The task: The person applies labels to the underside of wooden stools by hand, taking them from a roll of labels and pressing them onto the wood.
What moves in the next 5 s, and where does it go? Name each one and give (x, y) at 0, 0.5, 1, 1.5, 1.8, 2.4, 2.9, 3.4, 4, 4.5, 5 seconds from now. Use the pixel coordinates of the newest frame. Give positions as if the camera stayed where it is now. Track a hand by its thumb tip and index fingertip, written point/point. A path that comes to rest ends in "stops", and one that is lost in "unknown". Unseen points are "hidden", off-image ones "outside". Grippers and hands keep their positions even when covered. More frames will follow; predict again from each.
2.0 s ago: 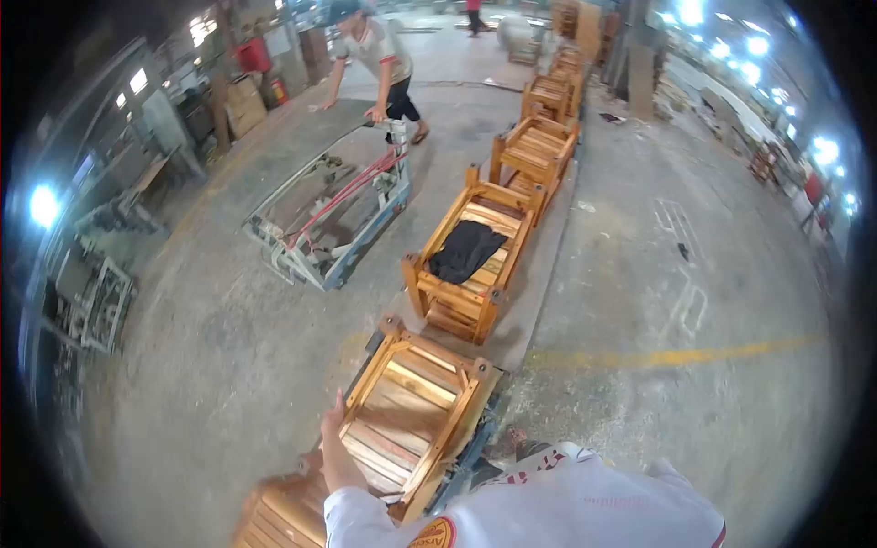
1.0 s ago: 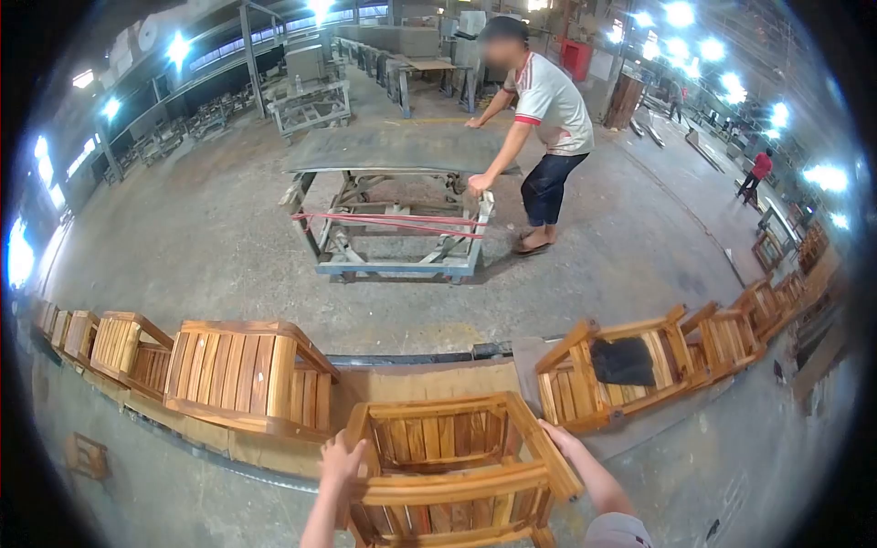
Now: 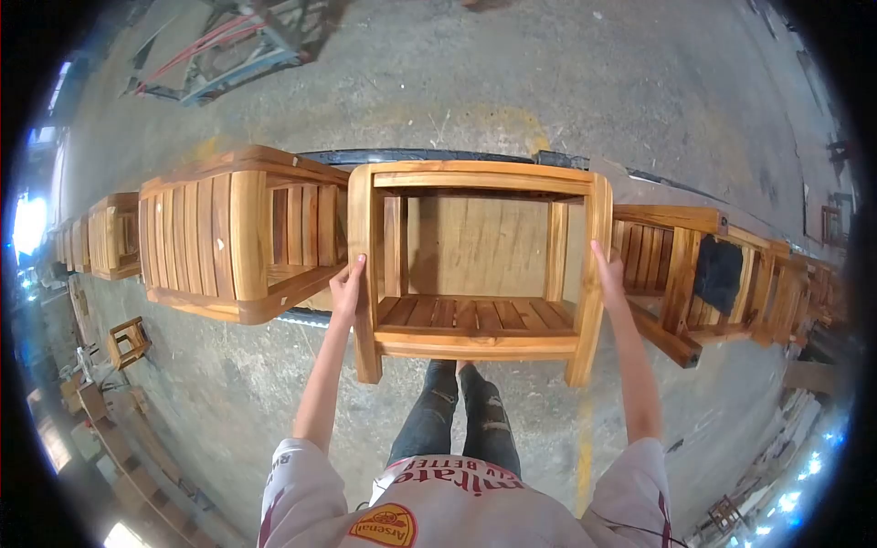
roll of label tape: hidden hidden (630, 254) (657, 338) (622, 374) (568, 393) (508, 418) (492, 420) (449, 388) (461, 398) (471, 406)
left hand: (359, 261)/(363, 268) (387, 129)/(370, 127) (626, 177)/(611, 166) (596, 396)/(587, 380) (517, 403)/(519, 388) (501, 399)/(496, 380) (504, 429)/(499, 409) (483, 422)/(483, 416) (442, 398)/(440, 397) (387, 368)/(391, 365) (381, 349)/(380, 348)
right hand: (592, 245)/(602, 249) (616, 238)/(619, 244) (630, 260)/(635, 249) (661, 346)/(665, 336) (630, 376)/(634, 364) (572, 394)/(571, 381) (514, 421)/(501, 409) (496, 424)/(483, 405) (452, 396)/(455, 394) (462, 411)/(462, 408) (473, 416)/(474, 413)

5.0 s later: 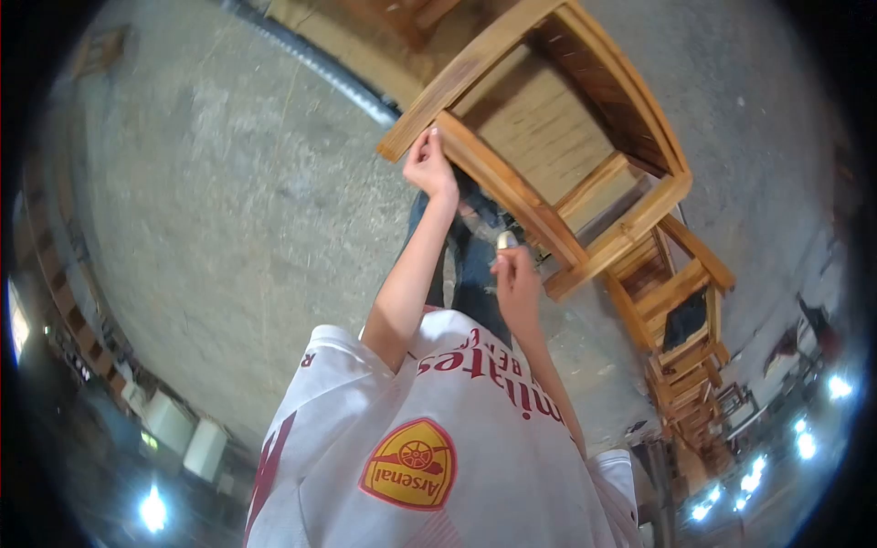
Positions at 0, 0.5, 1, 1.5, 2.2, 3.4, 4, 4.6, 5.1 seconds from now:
wooden slatted stool: (541, 144) (541, 144) (541, 144) (541, 144) (541, 144) (541, 144) (550, 142) (557, 139) (561, 134)
roll of label tape: (507, 247) (535, 294) (576, 317) (580, 335) (576, 328) (630, 285) (632, 248) hidden hidden
left hand: (433, 130)/(428, 130) (434, 123)/(430, 122) (577, 299)/(573, 272) (569, 338)/(574, 328) (574, 335)/(572, 327) (611, 38)/(607, 30) (616, 52)/(617, 46) (618, 69)/(615, 63) (597, 49)/(615, 22)
right hand: (502, 257)/(502, 256) (528, 307)/(529, 303) (572, 333)/(585, 319) (567, 344)/(591, 326) (567, 324)/(568, 321) (626, 291)/(620, 290) (639, 248)/(636, 251) (643, 251)/(641, 255) (643, 252)/(642, 255)

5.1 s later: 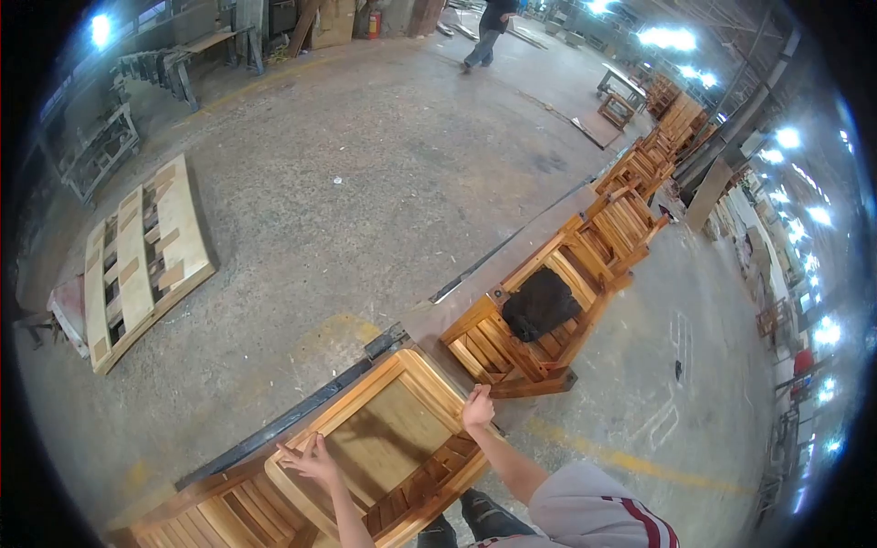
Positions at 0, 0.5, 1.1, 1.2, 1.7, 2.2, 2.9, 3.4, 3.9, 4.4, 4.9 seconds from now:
wooden slatted stool: (384, 449) (385, 450) (386, 451) (386, 450) (386, 450) (383, 450) (385, 455) (406, 452) (380, 492) (374, 489) (398, 471)
roll of label tape: hidden hidden hidden hidden hidden hidden (359, 475) (372, 486) (393, 503) (404, 490) (483, 391)
left hand: (307, 440)/(282, 441) (317, 439)/(307, 439) (310, 442)/(277, 453) (313, 440)/(282, 454) (311, 437)/(309, 450) (308, 439)/(311, 452) (315, 533)/(311, 527) (337, 541)/(364, 541) outside/(461, 530) (476, 524)/(458, 510) (350, 536)/(328, 527)
right hand: (475, 390)/(479, 388) (475, 390)/(479, 388) (474, 391)/(479, 390) (474, 391)/(479, 390) (474, 389)/(479, 388) (475, 389)/(478, 388) (355, 477)/(353, 468) (318, 507)/(330, 500) (402, 439)/(386, 470) (421, 434)/(399, 463) (482, 383)/(486, 369)

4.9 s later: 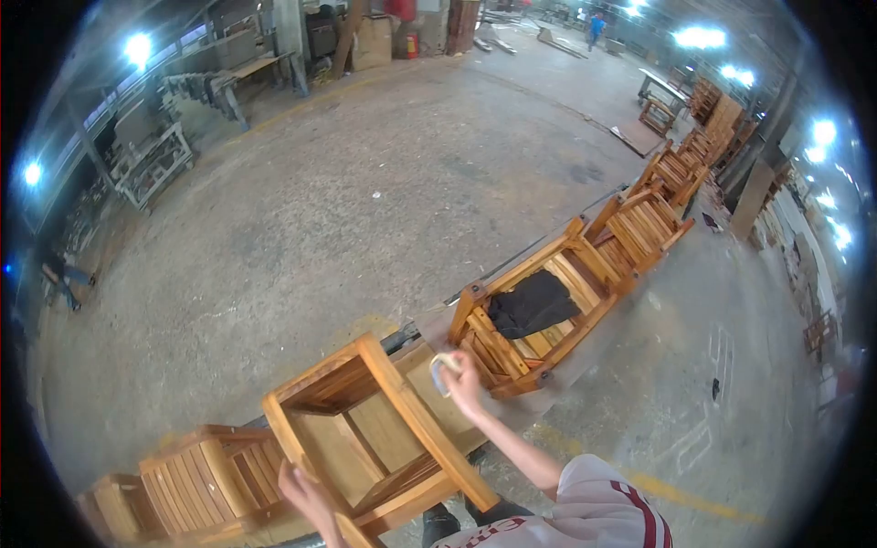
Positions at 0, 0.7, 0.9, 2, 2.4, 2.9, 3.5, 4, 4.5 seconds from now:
roll of label tape: (444, 374) (537, 309) (522, 336) (483, 441) (513, 450) (464, 446) (491, 464) (569, 466) (468, 500)
black cloth: (532, 304) (525, 310) (477, 325) (295, 393) (403, 364) (488, 517) (361, 491) (536, 325) (536, 325)
left hand: (296, 471)/(285, 463) (369, 464)/(348, 452) (449, 463)/(381, 436) (270, 373)/(261, 365) (421, 374)/(414, 360) (470, 547)/(461, 536) (328, 491)/(315, 486) (594, 454)/(587, 423) (468, 512)/(461, 495)
right hand: (443, 366)/(449, 355) (524, 314)/(535, 286) (511, 363)/(519, 316) (473, 455)/(482, 414) (508, 455)/(521, 419) (469, 436)/(466, 414) (498, 460)/(493, 445) (567, 467)/(567, 448) (469, 518)/(461, 501)

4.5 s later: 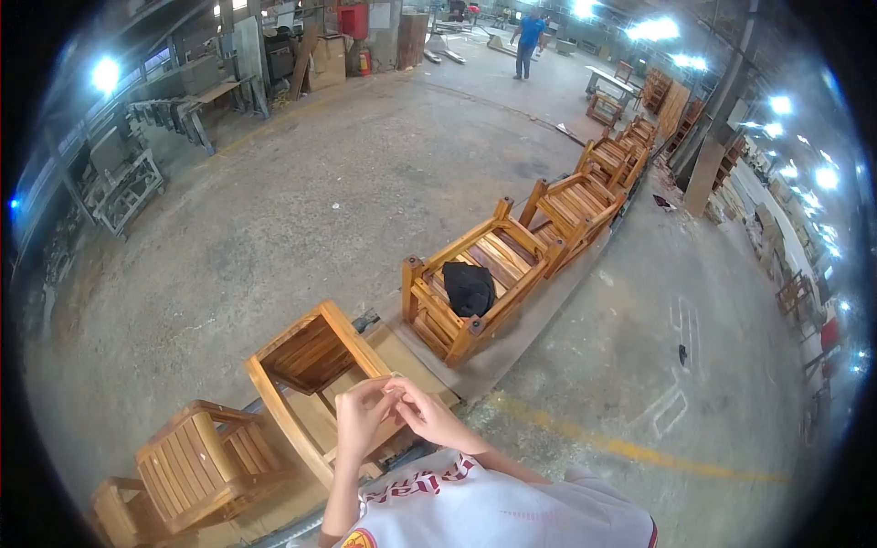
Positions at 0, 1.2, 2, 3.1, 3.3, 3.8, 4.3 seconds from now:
roll of label tape: (395, 385) (377, 394) (389, 399) (431, 402) (434, 398) stops
left hand: (396, 394)/(389, 381) (370, 402)/(368, 395) (292, 374)/(298, 374) (295, 327)/(295, 326) (296, 329)/(293, 326) (299, 331)/(292, 324) (316, 337)/(290, 322)
right hand: (399, 404)/(389, 384) (381, 401)/(376, 393) (390, 407)/(393, 411) (433, 406)/(434, 406) (437, 402)/(438, 402) (441, 401)/(441, 401) (444, 398)/(444, 398)

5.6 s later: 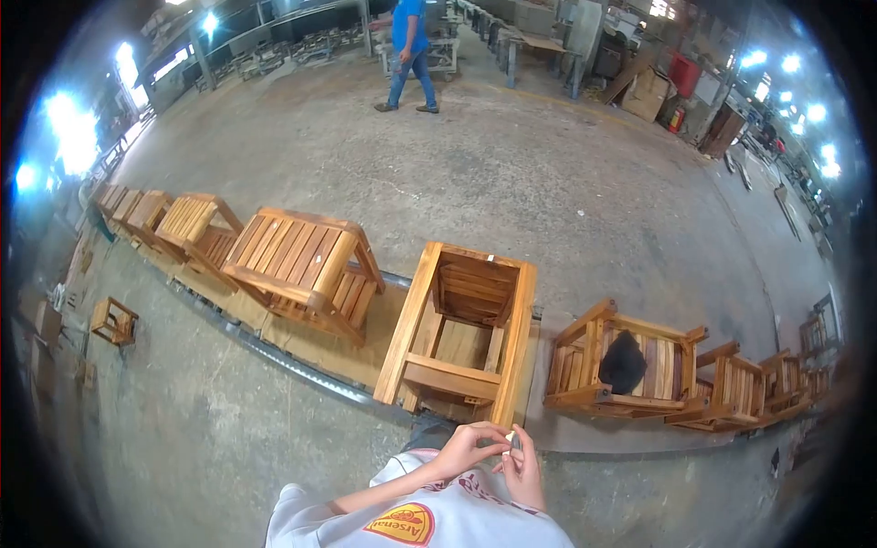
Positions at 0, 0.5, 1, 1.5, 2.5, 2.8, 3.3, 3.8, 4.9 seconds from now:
wooden slatted stool: (463, 333) (463, 333) (463, 333) (463, 333) (470, 326) (471, 322) (470, 333) (464, 334) (452, 351)
roll of label tape: (513, 441) (518, 456) (529, 441) (481, 362) hidden hidden hidden hidden (503, 347)
left hand: (504, 448)/(507, 439) (511, 463)/(511, 458) (516, 449)/(515, 444) (417, 375)/(414, 372) (385, 320)/(391, 322) (394, 324)/(399, 328) (388, 320)/(393, 323) (395, 319)/(398, 323) (371, 295)/(375, 309)
right hand: (506, 457)/(518, 428) (513, 466)/(514, 464) (522, 453)/(522, 454) (481, 373)/(485, 368) (407, 296)/(428, 294) (406, 295)/(430, 294) (406, 297)/(433, 297) (418, 288)/(440, 291) (531, 334)/(519, 346)

